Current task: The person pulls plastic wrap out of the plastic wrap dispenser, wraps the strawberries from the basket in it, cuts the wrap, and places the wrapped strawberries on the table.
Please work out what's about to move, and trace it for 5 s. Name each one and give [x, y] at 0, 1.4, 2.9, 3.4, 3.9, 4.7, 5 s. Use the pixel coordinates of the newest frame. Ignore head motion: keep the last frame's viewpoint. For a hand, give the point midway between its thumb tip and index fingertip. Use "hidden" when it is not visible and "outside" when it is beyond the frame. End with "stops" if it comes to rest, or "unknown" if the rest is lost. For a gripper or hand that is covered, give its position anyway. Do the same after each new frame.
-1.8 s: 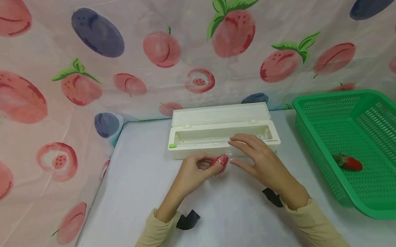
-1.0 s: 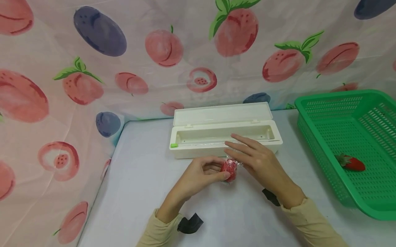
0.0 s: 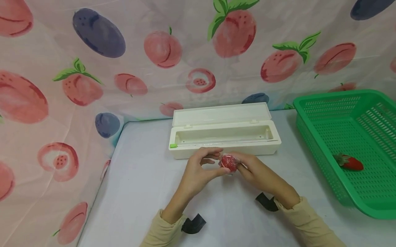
plastic-wrapped strawberry: [228, 163] [222, 161] [225, 158] [227, 159] [228, 160] [194, 164] [180, 166]
left hand: [228, 160] [222, 159] [225, 160] [227, 158] [227, 158] [193, 162] [180, 164]
right hand: [227, 161] [221, 162] [230, 155] [233, 156] [233, 157] [245, 159] [253, 161]

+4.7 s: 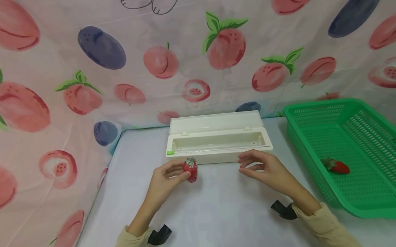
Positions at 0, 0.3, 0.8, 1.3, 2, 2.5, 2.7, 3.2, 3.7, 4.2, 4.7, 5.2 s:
plastic-wrapped strawberry: [191, 169] [177, 171] [159, 179] [154, 181] stops
left hand: [190, 168] [177, 170] [159, 176] [153, 178] [167, 162] [183, 154] [187, 152] [197, 149] [198, 151] [197, 148] [194, 146] [190, 145]
right hand: [239, 164] [247, 166] [256, 168] [258, 167] [257, 157] [250, 149] [247, 145] [237, 142] [236, 144] [237, 144] [244, 140] [246, 138]

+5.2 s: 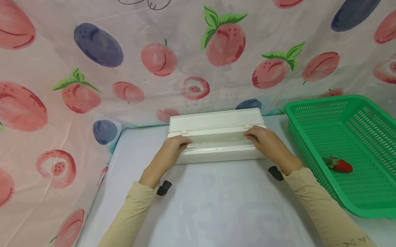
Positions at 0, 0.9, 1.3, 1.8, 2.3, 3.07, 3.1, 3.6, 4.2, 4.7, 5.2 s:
clear plastic wrap sheet: [218, 141] [216, 141] [216, 139] [215, 136] [215, 134] [214, 132] [214, 133] [215, 132] [216, 131] stops
left hand: [190, 145] [183, 142] [183, 139] [180, 133] [179, 131] [176, 128] [176, 128] [174, 129] [172, 128] [168, 125] [166, 124]
right hand: [247, 137] [249, 136] [249, 134] [250, 129] [253, 126] [256, 125] [256, 125] [258, 124] [262, 122] [263, 119] [268, 116]

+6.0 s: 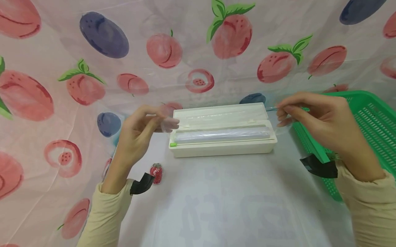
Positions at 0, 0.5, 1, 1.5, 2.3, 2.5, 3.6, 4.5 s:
clear plastic wrap sheet: [223, 123] [225, 136] [225, 150] [222, 171] [224, 180] stops
left hand: [166, 118] [164, 134] [171, 152] [180, 175] [192, 195] [192, 199] [194, 202] [195, 202]
right hand: [282, 111] [286, 130] [281, 148] [274, 178] [259, 198] [260, 200] [262, 207] [260, 199]

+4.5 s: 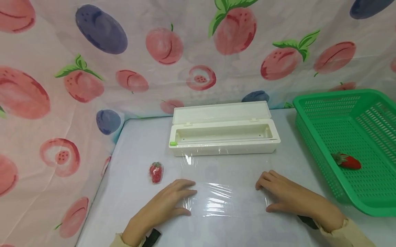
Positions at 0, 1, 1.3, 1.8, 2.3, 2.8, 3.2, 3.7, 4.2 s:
right hand: [262, 200] [263, 196] [268, 187] [289, 171] [310, 155] [322, 148] [332, 146] [340, 151] unknown

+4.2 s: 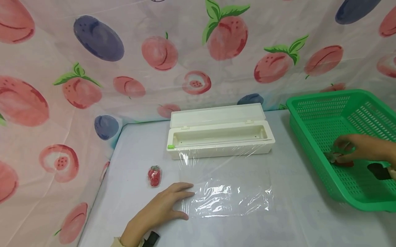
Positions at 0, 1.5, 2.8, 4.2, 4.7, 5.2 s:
red strawberry with green leaves: hidden [331, 136] [277, 146] [227, 185] [219, 194] [218, 197]

